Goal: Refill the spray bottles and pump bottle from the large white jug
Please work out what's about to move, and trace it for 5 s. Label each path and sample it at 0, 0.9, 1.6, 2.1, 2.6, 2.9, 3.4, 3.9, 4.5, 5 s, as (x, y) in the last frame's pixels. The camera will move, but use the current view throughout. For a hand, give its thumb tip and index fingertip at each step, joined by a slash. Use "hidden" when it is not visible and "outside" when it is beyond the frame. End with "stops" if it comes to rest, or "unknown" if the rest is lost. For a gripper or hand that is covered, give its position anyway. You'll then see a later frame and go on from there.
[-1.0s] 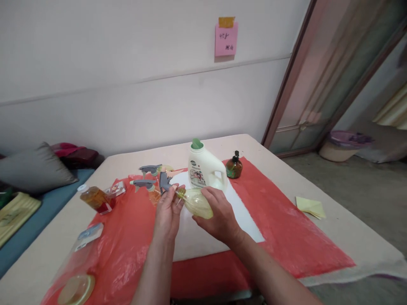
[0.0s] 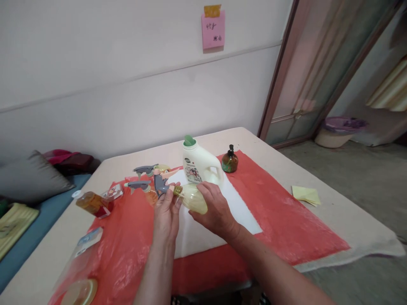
smooth yellow spray bottle: (193, 198) (193, 203) (193, 209) (188, 208) (191, 217) (186, 206) (182, 212) (180, 214) (184, 216) (180, 215)
gray spray head with pink trigger: (161, 185) (163, 184) (166, 182) (160, 186) (164, 184) (153, 185) (146, 192) (140, 194) (139, 195) (143, 198)
left hand: (170, 186)/(172, 185) (170, 189)/(174, 188) (171, 190)/(174, 189) (167, 190)/(171, 187) (170, 192)/(175, 190) (162, 189)/(166, 189) (155, 187)/(164, 196) (150, 188)/(162, 198) (160, 192)/(169, 194) (153, 189)/(168, 192)
right hand: (194, 207)/(194, 186) (190, 214)/(194, 191) (188, 216)/(193, 198) (187, 212)/(190, 195) (192, 207)/(193, 203) (183, 220)/(193, 193) (186, 222)/(186, 200) (183, 226)/(185, 201) (186, 221)/(187, 201) (183, 228)/(187, 204)

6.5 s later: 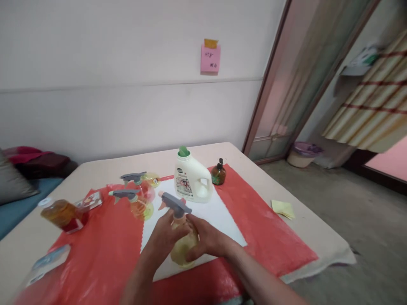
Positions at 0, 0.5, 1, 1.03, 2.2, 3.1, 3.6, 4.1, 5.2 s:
smooth yellow spray bottle: (184, 248) (213, 197) (227, 173) stops
gray spray head with pink trigger: (176, 205) (214, 174) (234, 158) stops
ribbed yellow spray bottle: (141, 210) (141, 210) (141, 210) (141, 210) (163, 221) (168, 226) (171, 242) (184, 213) (161, 225)
gray spray head with pale green nozzle: (125, 195) (125, 195) (125, 195) (125, 195) (139, 200) (132, 209) (146, 205) (91, 230) (81, 234)
left hand: (189, 222)/(186, 206) (177, 208)/(175, 204) (179, 212)/(181, 207) (178, 211)/(180, 207) (157, 197)/(154, 196) (148, 199)/(150, 206) (167, 206)/(169, 211) (102, 208)/(114, 212) (85, 215)/(103, 213)

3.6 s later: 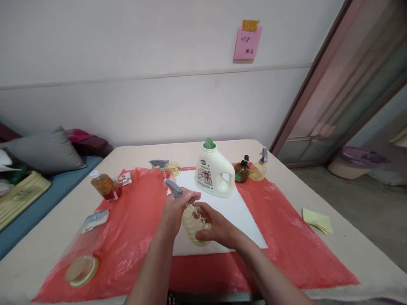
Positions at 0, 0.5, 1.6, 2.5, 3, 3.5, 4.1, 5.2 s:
ribbed yellow spray bottle: (196, 224) (207, 201) (184, 208) stops
gray spray head with pale green nozzle: (174, 187) (129, 200) (122, 201) (119, 203) (121, 201) stops
large white jug with green spout: (214, 171) (214, 171) (214, 171) (236, 180) (256, 188) stops
left hand: (193, 191)/(193, 196) (138, 183)/(147, 189) (125, 187)/(138, 188) (121, 188)/(136, 190) (133, 181)/(139, 189) (136, 184)/(140, 189) stops
right hand: (196, 237)/(191, 206) (205, 214)/(210, 193) (205, 173)/(216, 166) unknown

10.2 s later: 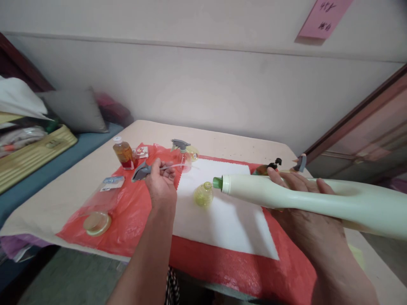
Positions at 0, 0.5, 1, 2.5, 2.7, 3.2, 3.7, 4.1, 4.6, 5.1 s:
gray spray head with pale green nozzle: (142, 172) (142, 172) (142, 172) (142, 172) (142, 172) (142, 172) (142, 172) (142, 172) (151, 164) (183, 165)
large white jug with green spout: (313, 199) (313, 199) (313, 200) (313, 199) (313, 199) (313, 199) (293, 195) (261, 178) (250, 175) (251, 174)
left hand: (158, 158)/(162, 164) (159, 157)/(162, 164) (159, 157)/(163, 165) (159, 159)/(162, 165) (159, 159)/(163, 165) (157, 159)/(162, 164) (158, 159)/(162, 164) (159, 158)/(162, 164) (172, 157)/(173, 163) (206, 166)/(203, 170)
right hand: (274, 193)/(269, 170) (274, 193)/(269, 171) (273, 193)/(270, 169) (275, 195)/(268, 168) (275, 195)/(267, 168) (275, 194)/(267, 168) (263, 198)/(273, 168) (256, 182)/(263, 173) (246, 184)/(255, 178) (248, 191)/(258, 187)

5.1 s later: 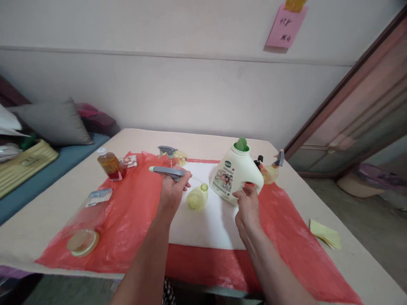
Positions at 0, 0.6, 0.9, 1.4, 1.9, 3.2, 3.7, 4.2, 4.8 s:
ribbed yellow spray bottle: (197, 198) (197, 198) (197, 198) (207, 192) (205, 191) (199, 192) (193, 198) (216, 192) (278, 182)
gray spray head with pale green nozzle: (169, 172) (194, 185) (196, 187) (172, 175) (166, 171) (160, 171) (167, 170) (217, 164) (293, 166)
left hand: (190, 171)/(188, 174) (206, 191)/(203, 189) (198, 197)/(197, 196) (196, 179)/(193, 175) (181, 167)/(190, 168) (177, 167)/(185, 169) (184, 170)/(188, 171) (220, 200)/(206, 171) (213, 189)/(205, 177)
right hand: (234, 190)/(244, 185) (214, 200)/(220, 187) (212, 204)/(212, 193) (209, 200)/(212, 181) (202, 203)/(213, 182) (210, 192)/(206, 184) (193, 209)/(197, 192) (217, 202)/(224, 182) (274, 179)/(286, 176)

